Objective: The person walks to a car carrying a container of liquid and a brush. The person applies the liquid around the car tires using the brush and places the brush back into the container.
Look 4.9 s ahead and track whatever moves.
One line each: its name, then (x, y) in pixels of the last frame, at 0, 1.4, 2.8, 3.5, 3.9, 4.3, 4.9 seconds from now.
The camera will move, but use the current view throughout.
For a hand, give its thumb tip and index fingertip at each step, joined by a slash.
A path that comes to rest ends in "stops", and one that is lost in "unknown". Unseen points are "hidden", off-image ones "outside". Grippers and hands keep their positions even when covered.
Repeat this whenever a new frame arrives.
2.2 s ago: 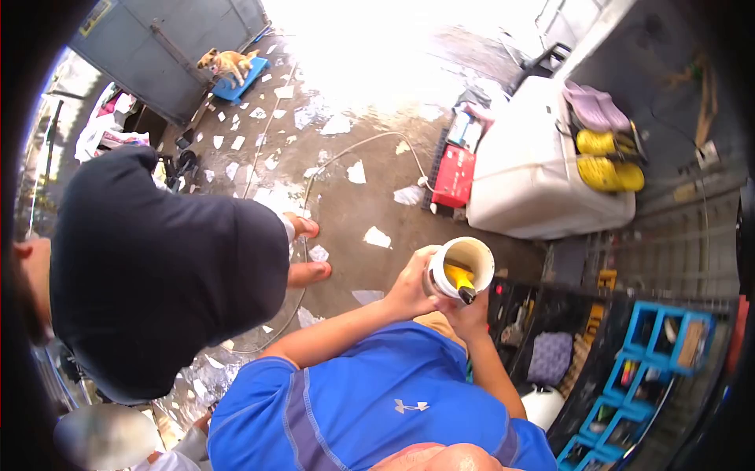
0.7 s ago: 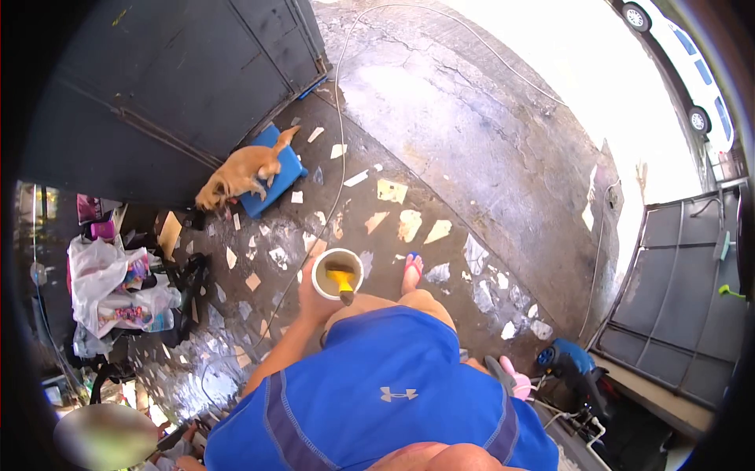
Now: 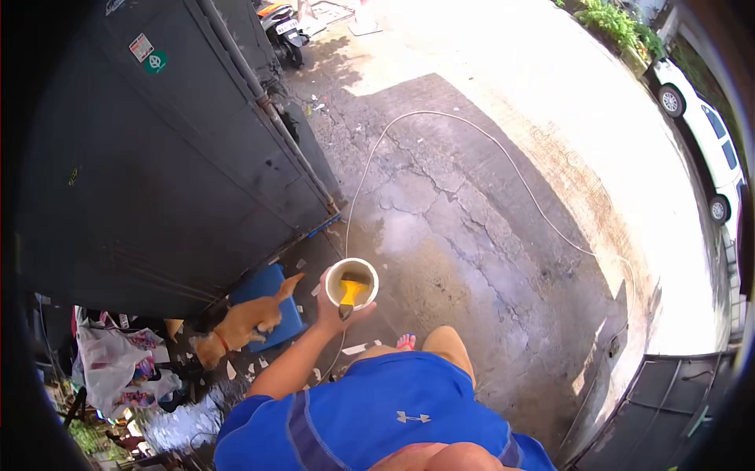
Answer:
white plastic container: (352, 285) (339, 3) (256, 6) (262, 6) (262, 5) outside outside
yellow-handled paintbrush: (352, 292) (341, 4) hidden (262, 4) (262, 4) outside outside
gray floor mat with blue trim: hidden outside (301, 20) outside outside outside outside
left hand: (372, 305)/(342, 266) (351, 2)/(336, 5) (260, 7)/(256, 12) (267, 7)/(260, 8) (267, 4)/(260, 6) outside outside
right hand: (454, 393)/(456, 398) (430, 46)/(432, 49) (319, 22)/(324, 24) outside outside outside outside

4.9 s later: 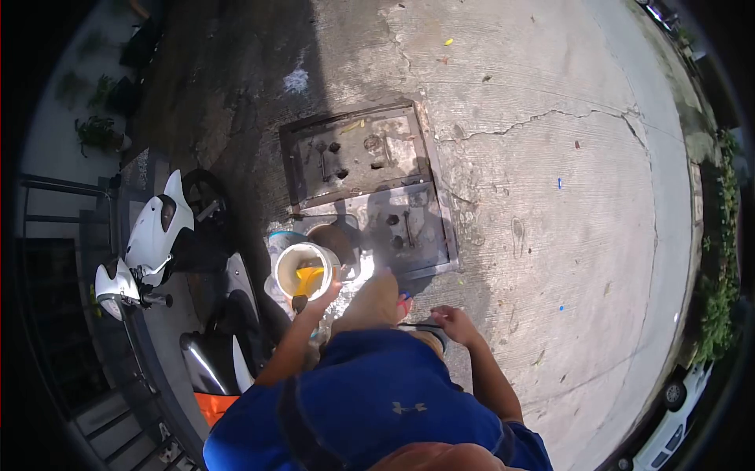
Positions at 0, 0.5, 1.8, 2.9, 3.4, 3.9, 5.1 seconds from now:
white plastic container: (307, 272) (442, 101) (408, 98) (397, 65) (399, 35) outside outside
yellow-handled paintbrush: (307, 281) (438, 106) (415, 99) (394, 68) (397, 37) outside outside
gray floor mat with blue trim: (281, 245) (281, 245) (279, 278) (302, 239) (290, 178) hidden hidden
left hand: (338, 290)/(324, 268) (455, 122)/(434, 92) (288, 280)/(280, 296) (296, 209)/(286, 228) (339, 110)/(323, 123) outside/(388, 7) outside
right hand: (432, 316)/(433, 310) (444, 122)/(436, 86) (426, 127)/(407, 107) (404, 84)/(388, 59) (407, 49)/(390, 33) outside outside

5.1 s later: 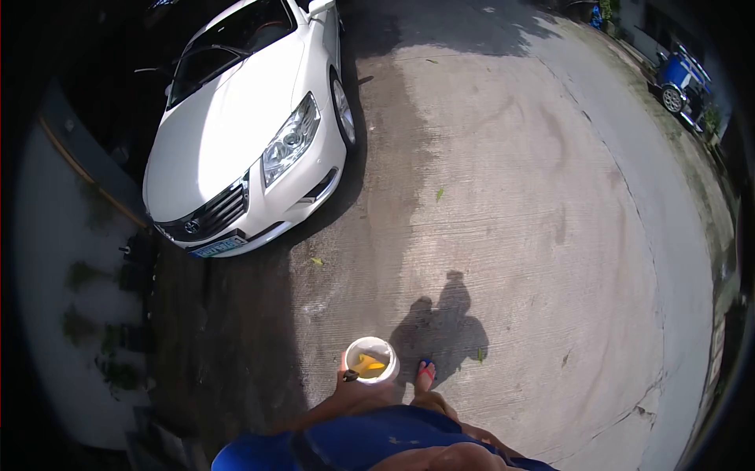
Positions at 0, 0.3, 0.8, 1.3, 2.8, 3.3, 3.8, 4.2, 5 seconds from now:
white plastic container: (369, 361) (384, 266) (403, 117) (414, 66) (371, 27) (368, 26) (366, 26) (372, 28) (364, 36)
yellow-handled paintbrush: (366, 365) (383, 271) (407, 92) (417, 52) (377, 8) (377, 5) (376, 11) (382, 12) (377, 19)
left hand: (388, 389)/(369, 357) (394, 284)/(376, 252) (401, 128)/(394, 107) (416, 70)/(403, 63) (373, 31)/(363, 26) (368, 30)/(360, 24) (369, 30)/(359, 25) (373, 32)/(364, 26) (368, 39)/(355, 35)
right hand: (444, 424)/(452, 431) (413, 244)/(411, 227) (409, 96)/(409, 90) (421, 53)/(419, 51) (384, 6)/(380, 5) (384, 3)/(380, 3) (384, 6)/(383, 8) (386, 8)/(388, 11) (384, 13)/(383, 15)

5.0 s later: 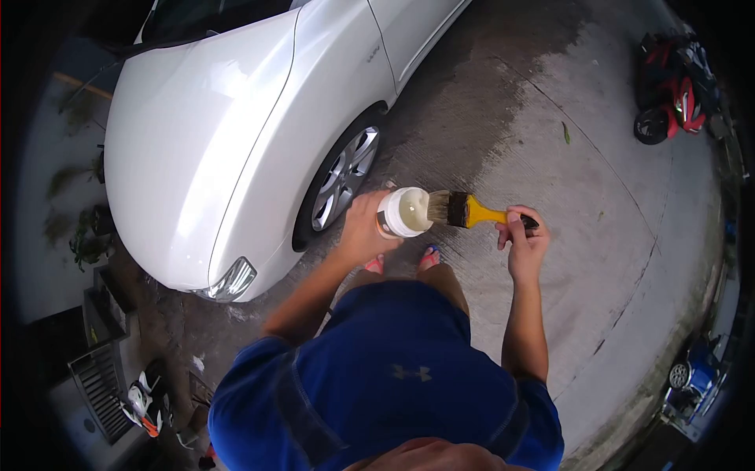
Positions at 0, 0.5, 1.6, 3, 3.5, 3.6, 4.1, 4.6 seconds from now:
white plastic container: (405, 213) (376, 259) (372, 290) (336, 267) (337, 264) (336, 265) (335, 274) (333, 286)
yellow-handled paintbrush: (474, 211) (385, 159) (343, 181) (389, 128) (346, 177) (349, 177) (390, 141) (374, 182)
left hand: (398, 240)/(387, 193) (394, 263)/(363, 253) (378, 296)/(361, 280) (350, 271)/(334, 264) (351, 269)/(336, 262) (351, 270)/(335, 262) (350, 278)/(329, 270) (349, 289)/(327, 281)
right hand: (507, 217)/(505, 211) (398, 171)/(392, 169) (352, 192)/(353, 183) (395, 134)/(394, 135) (352, 188)/(352, 178) (356, 185)/(355, 175) (394, 144)/(392, 149) (377, 183)/(377, 189)

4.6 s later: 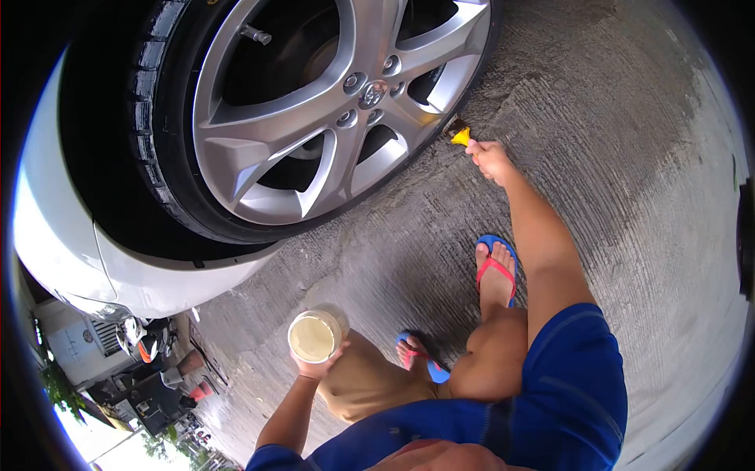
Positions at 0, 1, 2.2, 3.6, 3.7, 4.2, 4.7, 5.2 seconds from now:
yellow-handled paintbrush: (461, 137) (331, 243) (361, 223) (419, 177) (442, 156) (448, 154) (388, 209) (486, 100)
left hand: (346, 351)/(311, 320) (339, 346)/(293, 319) (340, 351)/(291, 319) (350, 339)/(312, 307) stops
right hand: (468, 141)/(465, 153) (339, 257)/(355, 260) (366, 230)/(382, 237) (427, 187)/(438, 189) (448, 168)/(458, 172) (453, 162)/(449, 172) (401, 211)/(403, 224) (492, 105)/(495, 112)

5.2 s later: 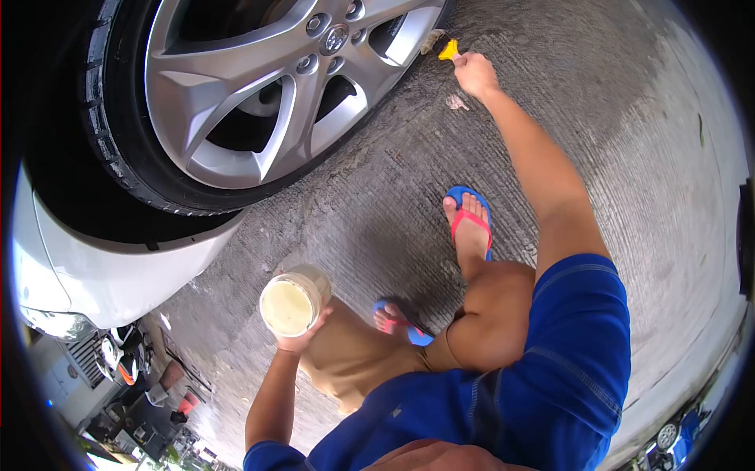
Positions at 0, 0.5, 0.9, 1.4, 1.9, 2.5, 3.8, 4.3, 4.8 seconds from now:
white plastic container: (295, 301) (292, 294) (291, 291) (294, 286) (294, 286) (295, 287) (299, 283) (297, 290) (298, 290)
yellow-handled paintbrush: (447, 51) (421, 85) (476, 2) (471, 18) outside outside (195, 216) (173, 226) (225, 215)
left hand: (325, 316)/(287, 281) (326, 309)/(284, 275) (326, 307)/(285, 274) (329, 302)/(287, 268) (329, 303)/(290, 270) (331, 304)/(289, 268) (331, 302)/(297, 269) (324, 306)/(283, 275) (322, 306)/(271, 277)
right hand: (454, 55)/(457, 62) (424, 93)/(432, 97) (481, 12)/(485, 18) (474, 34)/(478, 37) outside outside (257, 218)/(223, 196) (232, 230)/(206, 203) (257, 222)/(248, 196)

